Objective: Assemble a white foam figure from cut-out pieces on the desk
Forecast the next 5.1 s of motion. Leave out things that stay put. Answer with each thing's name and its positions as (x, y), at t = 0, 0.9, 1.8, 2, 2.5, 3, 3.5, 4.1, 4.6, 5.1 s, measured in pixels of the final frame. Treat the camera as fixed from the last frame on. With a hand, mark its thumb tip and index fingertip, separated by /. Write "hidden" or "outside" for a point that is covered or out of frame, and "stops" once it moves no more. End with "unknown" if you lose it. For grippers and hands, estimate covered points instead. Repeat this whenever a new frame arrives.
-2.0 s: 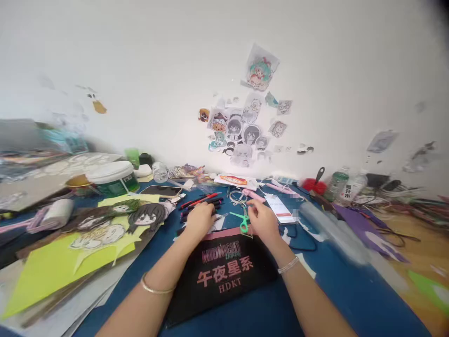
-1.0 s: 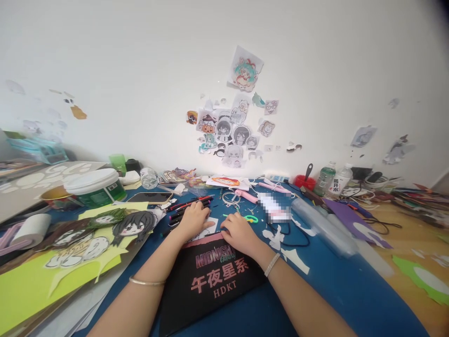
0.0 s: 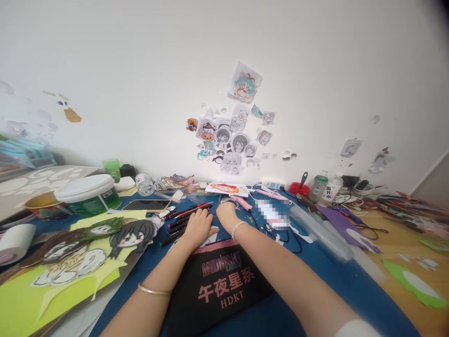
thin white tape roll: (227, 200) (226, 207) (236, 208) (234, 211) (234, 212) (229, 208) (226, 210) (223, 209) (213, 206) (208, 205)
paper with a cartoon line drawing: (210, 235) (203, 228) (219, 269) stops
strip of white double-sided tape: hidden hidden hidden hidden hidden hidden hidden hidden (225, 209) (217, 215)
left hand: (218, 228)/(211, 222) (205, 202)/(201, 207) (230, 230)/(226, 223) (232, 224)/(228, 217) (228, 222)/(228, 226) (226, 222)/(226, 227) (225, 223)/(223, 229) (223, 219)/(220, 226) (217, 213)/(221, 209) (209, 209)/(214, 201)
right hand: (221, 212)/(221, 214) (230, 199)/(232, 202) (246, 200)/(244, 207) (241, 202)/(240, 207) (237, 205)/(235, 203) (232, 211)/(236, 203) (233, 208)/(233, 209) (237, 206)/(234, 208) (235, 206)/(238, 201) (226, 216)/(228, 207)

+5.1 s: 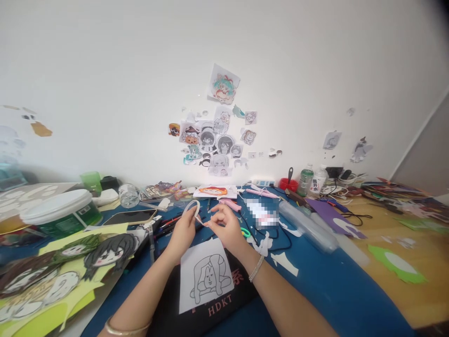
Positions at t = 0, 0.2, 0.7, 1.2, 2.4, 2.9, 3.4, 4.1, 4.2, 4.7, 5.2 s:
thin white tape roll: (192, 212) (195, 210) (179, 210) (187, 225) stops
paper with a cartoon line drawing: (206, 275) (206, 275) (206, 275) (209, 275) (197, 221) (205, 221) (211, 218) (214, 218) (215, 219) (212, 215) (218, 217)
strip of white double-sided tape: (201, 221) (201, 220) (213, 211) (224, 203) (219, 203) (212, 217) (214, 215) (217, 214) (217, 213) (214, 212) (218, 213)
left hand: (195, 215)/(200, 206) (198, 214)/(202, 205) (182, 213)/(187, 207) (208, 292)/(217, 247) (192, 213)/(196, 210) (195, 212)/(202, 206) (199, 217)/(203, 211) (212, 221)/(213, 214) (211, 221)/(213, 214) (209, 220)/(209, 214) (211, 217)/(213, 221)
right hand: (210, 221)/(212, 212) (209, 224)/(210, 215) (204, 244)/(195, 242) (231, 201)/(236, 194) (234, 201)/(236, 194) (223, 210)/(223, 202) (225, 209)/(225, 202) (223, 214)/(226, 205) (225, 213)/(226, 203) (228, 208)/(229, 200) (229, 209)/(235, 192)

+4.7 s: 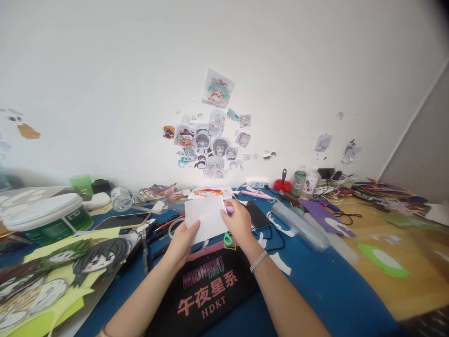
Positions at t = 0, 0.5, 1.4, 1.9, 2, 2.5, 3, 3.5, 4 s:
paper with a cartoon line drawing: (206, 218) (212, 219) (210, 214) (205, 217) (205, 218) (207, 226) (206, 226) (210, 216) (208, 206)
strip of white double-sided tape: (208, 214) (213, 216) hidden hidden hidden hidden hidden hidden (218, 205)
left hand: (203, 223)/(204, 217) (205, 220)/(207, 224) (210, 226)/(211, 226) (203, 226)/(203, 235) (203, 226)/(202, 235) (204, 226)/(202, 236) (204, 225)/(203, 235) (203, 226)/(205, 233) (190, 216)/(192, 220)
right hand: (222, 211)/(223, 203) (223, 212)/(229, 195) (208, 220)/(206, 222) (208, 221)/(209, 228) (208, 221)/(210, 229) (211, 221)/(210, 230) (209, 222)/(209, 227) (208, 223)/(210, 222) (231, 205)/(229, 208)

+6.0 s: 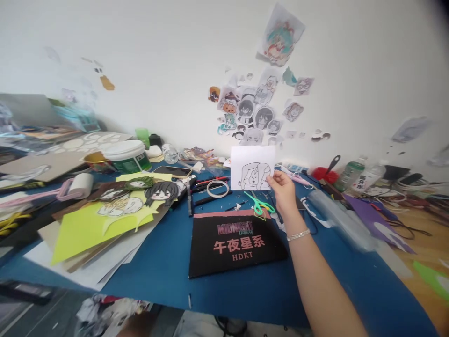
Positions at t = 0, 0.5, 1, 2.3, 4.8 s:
paper with a cartoon line drawing: (253, 168) (255, 170) (244, 163) (253, 130) (257, 127)
right hand: (267, 177)/(271, 176) (268, 178)/(272, 176) (260, 167)/(262, 168) (267, 140)/(266, 135) (255, 189)/(249, 184)

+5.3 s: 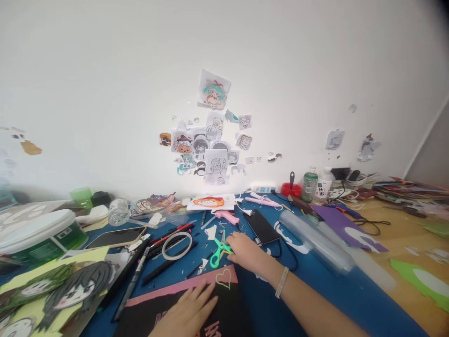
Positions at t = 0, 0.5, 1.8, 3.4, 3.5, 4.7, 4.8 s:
green scissors: (220, 249) (234, 216) (249, 205) hidden (174, 277) stops
black smartphone with cable: (261, 227) (261, 227) (261, 227) (261, 227) (255, 219) (248, 207) (250, 209)
right hand: (232, 256)/(228, 246) (245, 222)/(238, 225) (260, 211)/(254, 214) (237, 240)/(241, 231) (249, 233)/(256, 220) (259, 215)/(253, 207) (260, 221)/(256, 220)

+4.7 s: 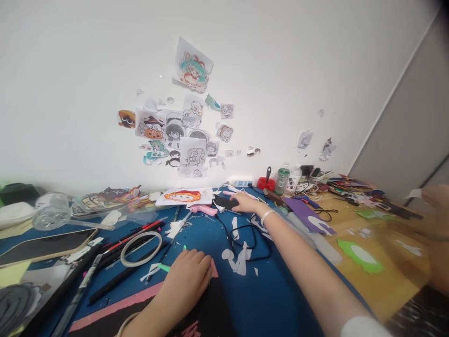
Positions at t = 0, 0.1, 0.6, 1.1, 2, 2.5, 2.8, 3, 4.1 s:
narrow white foam cut-out: (235, 227) (235, 227) (235, 227) (229, 215) (193, 263) (194, 270) (185, 262) stops
curved white foam cut-out: (275, 232) (275, 232) (275, 232) (275, 232) (260, 225) (233, 222) (204, 231) (202, 236) (195, 241)
left hand: (210, 264)/(208, 272) (209, 265)/(209, 271) (211, 271)/(210, 267) (198, 260)/(198, 251) (196, 256)/(193, 261) (198, 255)/(191, 266) (191, 247)/(189, 259) (188, 245)/(189, 254) (187, 245)/(184, 250)
right hand: (236, 210)/(230, 201) (237, 215)/(233, 215) (239, 222)/(238, 221) (238, 217)/(241, 218) (271, 228)/(269, 230) (244, 218)/(241, 223) (211, 225)/(210, 229) (209, 234)/(206, 235) (203, 242)/(201, 234)

